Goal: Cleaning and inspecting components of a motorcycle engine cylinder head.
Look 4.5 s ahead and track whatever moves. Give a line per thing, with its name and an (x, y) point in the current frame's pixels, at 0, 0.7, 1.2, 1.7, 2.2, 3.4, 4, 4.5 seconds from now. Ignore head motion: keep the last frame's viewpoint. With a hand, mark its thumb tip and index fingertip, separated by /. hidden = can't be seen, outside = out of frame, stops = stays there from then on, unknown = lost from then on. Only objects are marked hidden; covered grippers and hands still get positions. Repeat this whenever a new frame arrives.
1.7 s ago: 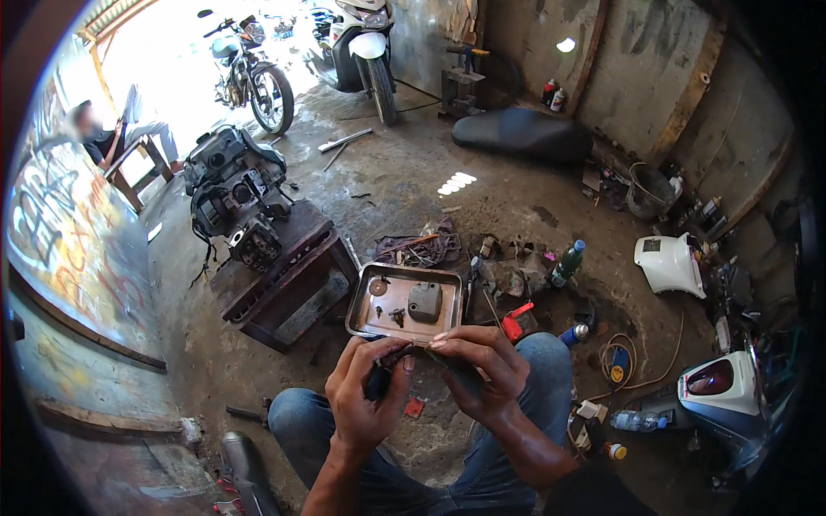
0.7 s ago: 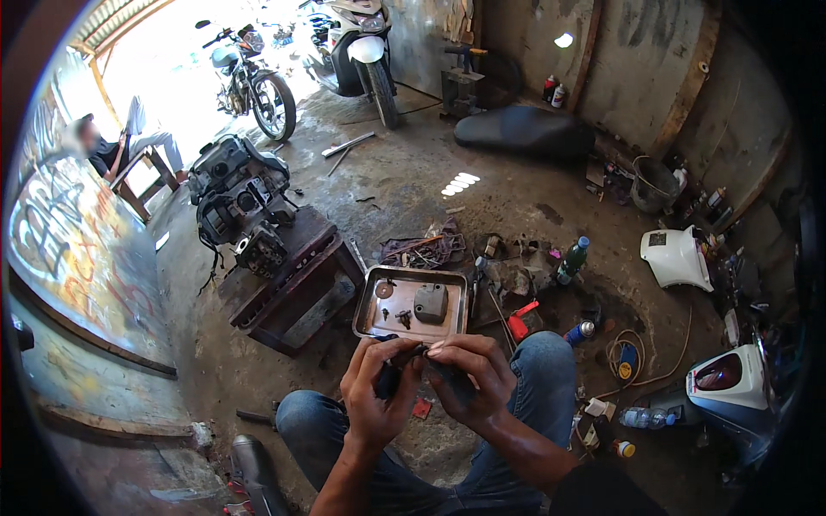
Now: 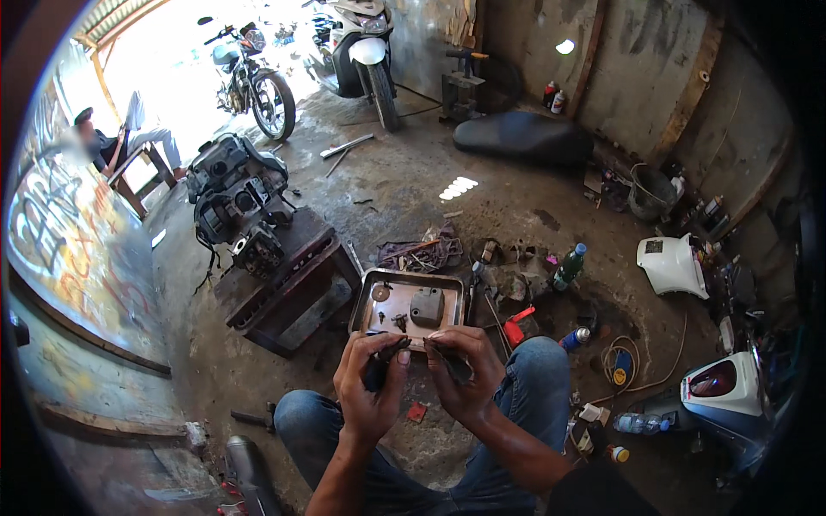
small metal engine part: (403, 343) (403, 345) (406, 354) (416, 379) (399, 358) (408, 358) (417, 359) (444, 361)
dark cloth rag: (374, 373) (376, 372) (374, 384) (384, 400) (401, 396) (400, 391) (391, 390) (430, 394)
folded piece of sandpaper: (453, 362) (439, 364) (444, 382) (425, 348) (456, 365) (442, 388) (450, 351) (460, 316)
left hand: (400, 352)/(395, 341) (403, 356)/(399, 342) (405, 361)/(397, 350) (413, 379)/(404, 365) (388, 358)/(403, 359) (392, 356)/(404, 365) (408, 360)/(412, 356) (441, 366)/(443, 357)
right hand: (424, 353)/(437, 336) (419, 353)/(425, 338) (420, 365)/(434, 356) (416, 347)/(419, 333) (423, 360)/(436, 342) (422, 372)/(422, 356) (426, 360)/(427, 341) (448, 319)/(444, 323)

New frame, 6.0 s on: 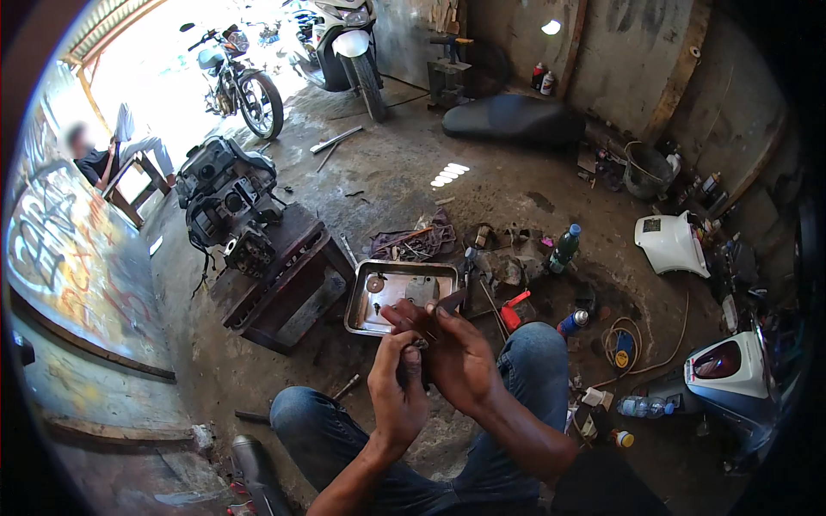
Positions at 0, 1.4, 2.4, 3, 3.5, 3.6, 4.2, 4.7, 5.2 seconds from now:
small metal engine part: (418, 343) (401, 348) (411, 344) (412, 336) (406, 348) (408, 348) (409, 349) (415, 347) (418, 342)
dark cloth rag: (404, 373) (408, 374) (402, 372) (424, 372) (419, 379) (421, 377) (402, 375) (408, 371) (412, 368)
folded piece of sandpaper: (447, 304) (457, 304) (429, 309) (486, 275) (452, 310) (445, 323) (437, 343) (441, 335) (441, 330)
left hand: (415, 348)/(420, 341) (394, 351)/(404, 344) (407, 346)/(409, 335) (410, 342)/(414, 334) (399, 354)/(411, 347) (399, 354)/(412, 346) (409, 351)/(415, 335) (419, 353)/(421, 333) (419, 349)/(423, 333)
right hand: (440, 316)/(415, 312) (442, 317)/(421, 300) (422, 334)/(403, 322) (484, 288)/(469, 275) (468, 299)/(442, 281) (460, 308)/(438, 290) (414, 345)/(412, 332) (430, 328)/(419, 329) (433, 324)/(422, 324)

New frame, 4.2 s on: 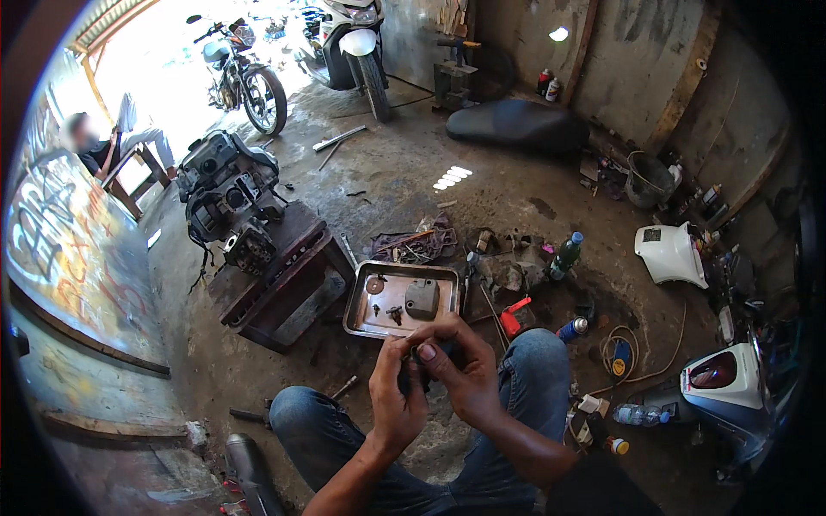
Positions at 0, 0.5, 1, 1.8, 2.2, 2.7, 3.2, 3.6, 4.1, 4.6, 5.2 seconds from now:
folded piece of sandpaper: (441, 348) (446, 340) (445, 335) (486, 318) (474, 328) (450, 341) (446, 351) (471, 346) (453, 352) (487, 309) (473, 320)
left hand: (413, 356)/(419, 340) (422, 358)/(425, 338) (422, 354)/(427, 338) (418, 348)/(417, 338) (414, 354)/(415, 342) (413, 355)/(407, 342) (419, 359)/(411, 344) (415, 357)/(407, 342) (427, 363)/(421, 345) (417, 359)/(413, 348) (409, 365)/(404, 352)
right hand: (419, 351)/(417, 337) (434, 333)/(423, 334) (438, 329)/(426, 328) (495, 294)/(476, 289) (467, 323)/(465, 313) (443, 341)/(439, 325) (435, 352)/(441, 339) (453, 339)/(462, 326) (433, 350)/(439, 338) (492, 298)/(482, 284) (469, 318)/(457, 298)

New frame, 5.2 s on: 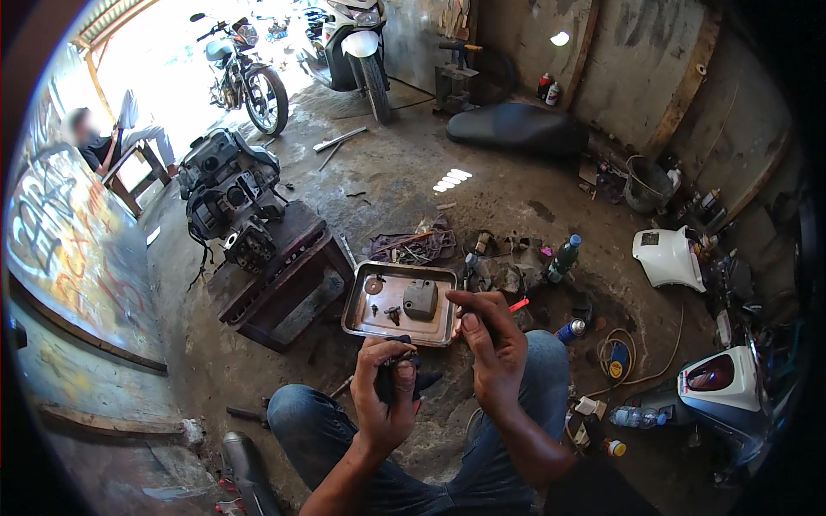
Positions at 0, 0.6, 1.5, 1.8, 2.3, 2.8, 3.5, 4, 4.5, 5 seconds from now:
small metal engine part: (407, 355) (413, 350) (423, 350) (423, 349) (417, 348) (374, 345) (406, 352) (417, 350) stops
dark cloth rag: (390, 382) (392, 380) (409, 381) (409, 381) (403, 382) (360, 379) (388, 385) (403, 382) stops
folded piece of sandpaper: (472, 319) (445, 360) (448, 358) (449, 358) (444, 357) (432, 355) (431, 367) (442, 362) stops
left hand: (408, 362)/(404, 349) (411, 357)/(402, 344) (419, 360)/(415, 345) (417, 360)/(413, 344) (413, 360)/(410, 342) (378, 350)/(375, 341) (403, 363)/(398, 353) (419, 360)/(413, 344) stops
right hand: (468, 316)/(457, 296) (424, 366)/(434, 351) (432, 353)/(439, 342) (433, 351)/(440, 341) (429, 349)/(437, 340) (421, 350)/(426, 342) (422, 364)/(430, 357) (433, 354)/(439, 345) (429, 350)/(435, 341) (427, 348)/(433, 339)

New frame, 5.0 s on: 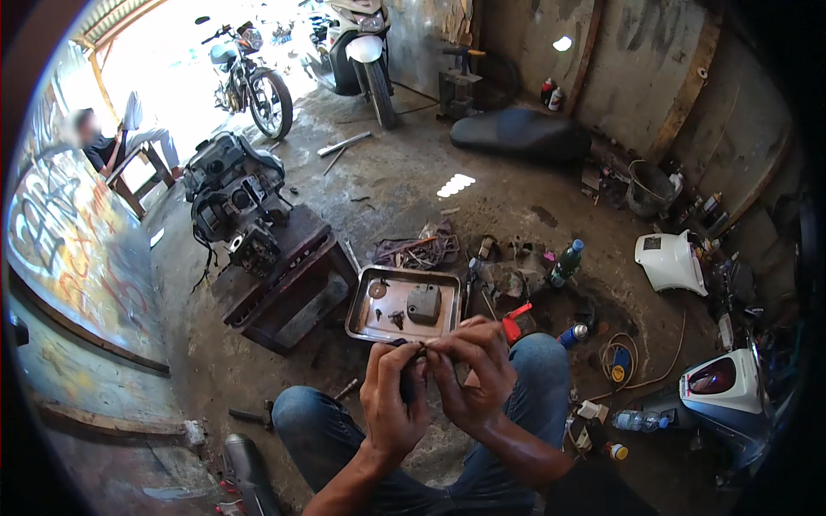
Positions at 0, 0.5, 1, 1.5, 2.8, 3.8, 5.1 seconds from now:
small metal engine part: (421, 351) (404, 350) (410, 359) (418, 364) (396, 358) (415, 363) (411, 363)
dark cloth rag: (407, 383) (386, 383) (414, 402) (424, 408) (411, 404) (421, 411) (417, 408)
folded piece of sandpaper: (445, 360) (436, 362) (455, 354) (439, 368) (442, 346) (435, 365) (436, 376)
left hand: (418, 361)/(414, 345) (398, 357)/(398, 350) (396, 360)/(413, 362) (406, 360)/(426, 372) (380, 355)/(407, 367) (395, 357)/(416, 370) (394, 356)/(415, 374)
right hand: (431, 351)/(437, 342) (430, 357)/(433, 347) (446, 352)/(450, 342) (428, 363)/(429, 356) (429, 345)/(430, 336) (423, 361)/(427, 352) (430, 366)/(427, 361)

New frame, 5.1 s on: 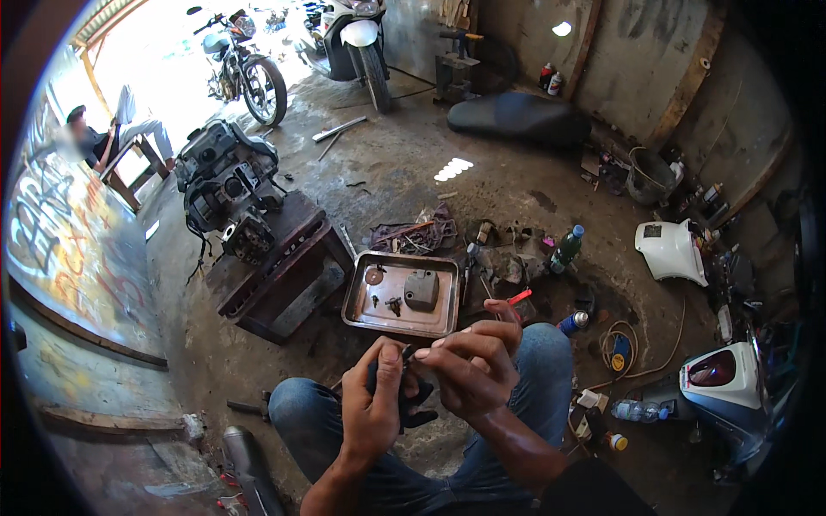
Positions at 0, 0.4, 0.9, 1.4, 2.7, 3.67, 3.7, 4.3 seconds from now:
small metal engine part: (407, 353) (398, 355) (403, 357) (414, 353) (418, 362) (404, 351) (405, 350) (424, 349)
dark cloth rag: (413, 401) (410, 399) (410, 411) (411, 397) (417, 411) (414, 390) (414, 390) (401, 382)
folded piece of sandpaper: (432, 368) (453, 324) (442, 351) (451, 346) (448, 350) (454, 301) (452, 306) (447, 345)
left hand: (388, 347)/(411, 365) (382, 347)/(406, 366) (386, 345)/(411, 373) (406, 346)/(417, 369) (405, 350)/(425, 374) (403, 356)/(414, 348) (406, 356)/(414, 346) (426, 360)/(419, 346)
right hand: (426, 356)/(423, 351) (433, 318)/(437, 307) (425, 354)/(424, 336) (420, 349)/(419, 333) (425, 353)/(421, 342) (464, 308)/(456, 296) (461, 312)/(454, 301) (434, 347)/(437, 333)

